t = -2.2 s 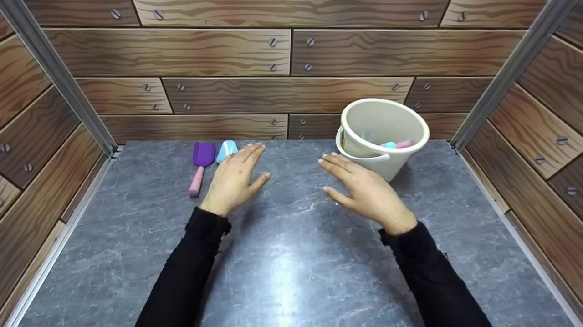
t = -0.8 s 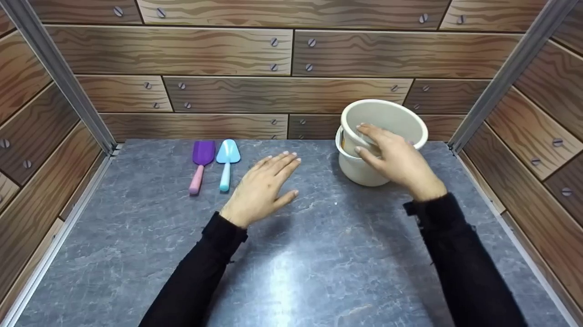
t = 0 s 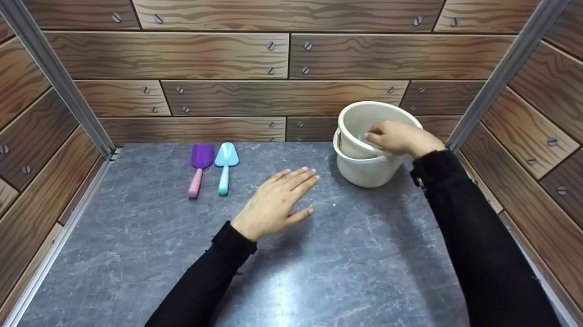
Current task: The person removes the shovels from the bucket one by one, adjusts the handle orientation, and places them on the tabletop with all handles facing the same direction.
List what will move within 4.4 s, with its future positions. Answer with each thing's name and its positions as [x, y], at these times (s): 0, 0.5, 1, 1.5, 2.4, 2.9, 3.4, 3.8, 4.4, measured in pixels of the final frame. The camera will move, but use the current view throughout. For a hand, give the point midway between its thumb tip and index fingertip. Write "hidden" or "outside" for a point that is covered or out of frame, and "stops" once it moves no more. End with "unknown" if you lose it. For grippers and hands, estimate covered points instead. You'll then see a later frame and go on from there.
light blue square-bladed toy shovel: hidden hidden hidden hidden [371, 135] [373, 126] [377, 116] [380, 109] [381, 101]
right hand: [372, 144] [384, 151] [389, 154] [387, 155] [382, 136] [388, 126] [394, 118] [396, 113] [397, 107]

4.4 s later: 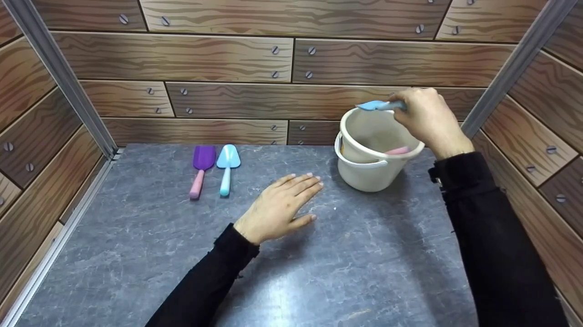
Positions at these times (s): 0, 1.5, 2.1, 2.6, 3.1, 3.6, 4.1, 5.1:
light blue square-bladed toy shovel: [383, 106] [356, 111] [342, 128] [327, 139] [316, 151] [307, 165] [300, 176] [297, 186]
left hand: [327, 204] [320, 193] [317, 189] [315, 185] [313, 182] [311, 181] [310, 184] [306, 191]
right hand: [399, 113] [374, 125] [358, 140] [346, 152] [337, 165] [328, 178] [321, 188] [315, 195]

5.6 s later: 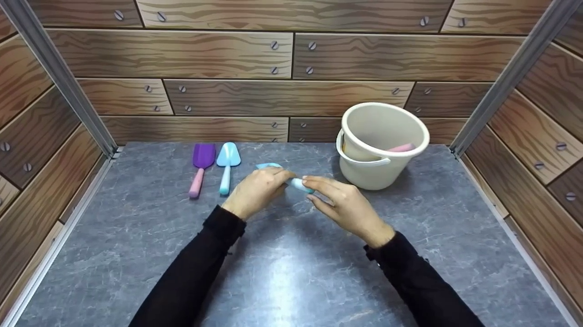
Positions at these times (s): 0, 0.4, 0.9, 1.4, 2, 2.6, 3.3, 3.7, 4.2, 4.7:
light blue square-bladed toy shovel: [290, 180] [282, 177] [273, 172] [266, 163] [261, 158] [259, 167] [260, 167] [257, 166] stops
left hand: [300, 186] [294, 185] [282, 181] [276, 172] [272, 168] [268, 175] [273, 180] [271, 178] [278, 165] [280, 157]
right hand: [314, 196] [308, 203] [310, 205] [310, 207] [311, 207] [310, 209] [310, 211] [311, 210] [318, 202] [324, 194]

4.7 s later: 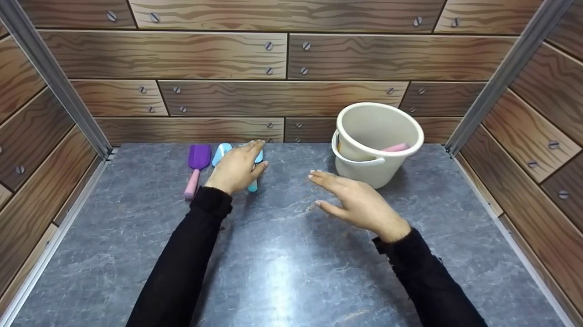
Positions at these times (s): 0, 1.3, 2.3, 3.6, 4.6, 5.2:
left hand: [276, 157] [293, 173] [313, 184] [334, 201] stops
right hand: [319, 194] [350, 170] [380, 144] [377, 152] [387, 155] [377, 149]

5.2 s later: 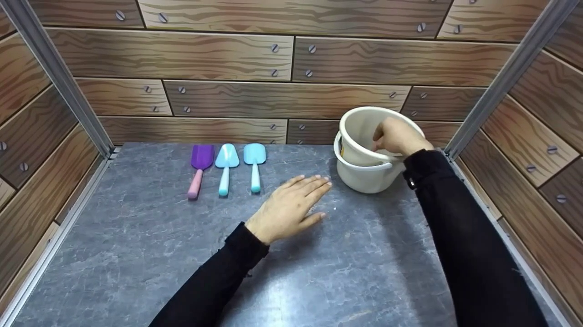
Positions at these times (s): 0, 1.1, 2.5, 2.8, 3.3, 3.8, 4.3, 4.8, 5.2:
purple toy shovel with pink handle: hidden [378, 133] [389, 111] [390, 105] [378, 112] [358, 119] [340, 130] [323, 143] [313, 153]
right hand: [379, 151] [393, 128] [405, 112] [406, 110] [389, 118] [366, 127] [347, 139] [330, 151] [321, 160]

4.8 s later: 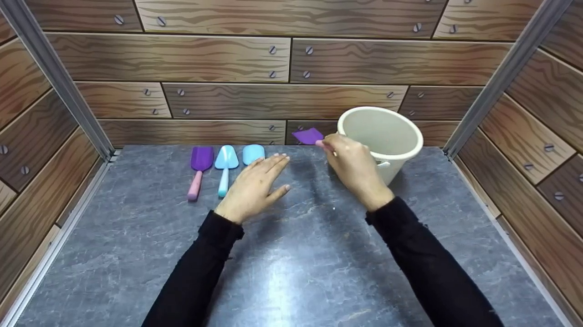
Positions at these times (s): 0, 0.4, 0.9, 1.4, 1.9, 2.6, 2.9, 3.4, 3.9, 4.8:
purple toy shovel with pink handle: [321, 144] [311, 153] [303, 162] [302, 166] [299, 167] [293, 166] stops
right hand: [328, 151] [319, 160] [311, 167] [311, 171] [308, 176] [300, 189] [301, 194] [301, 178] [306, 156] [335, 131]

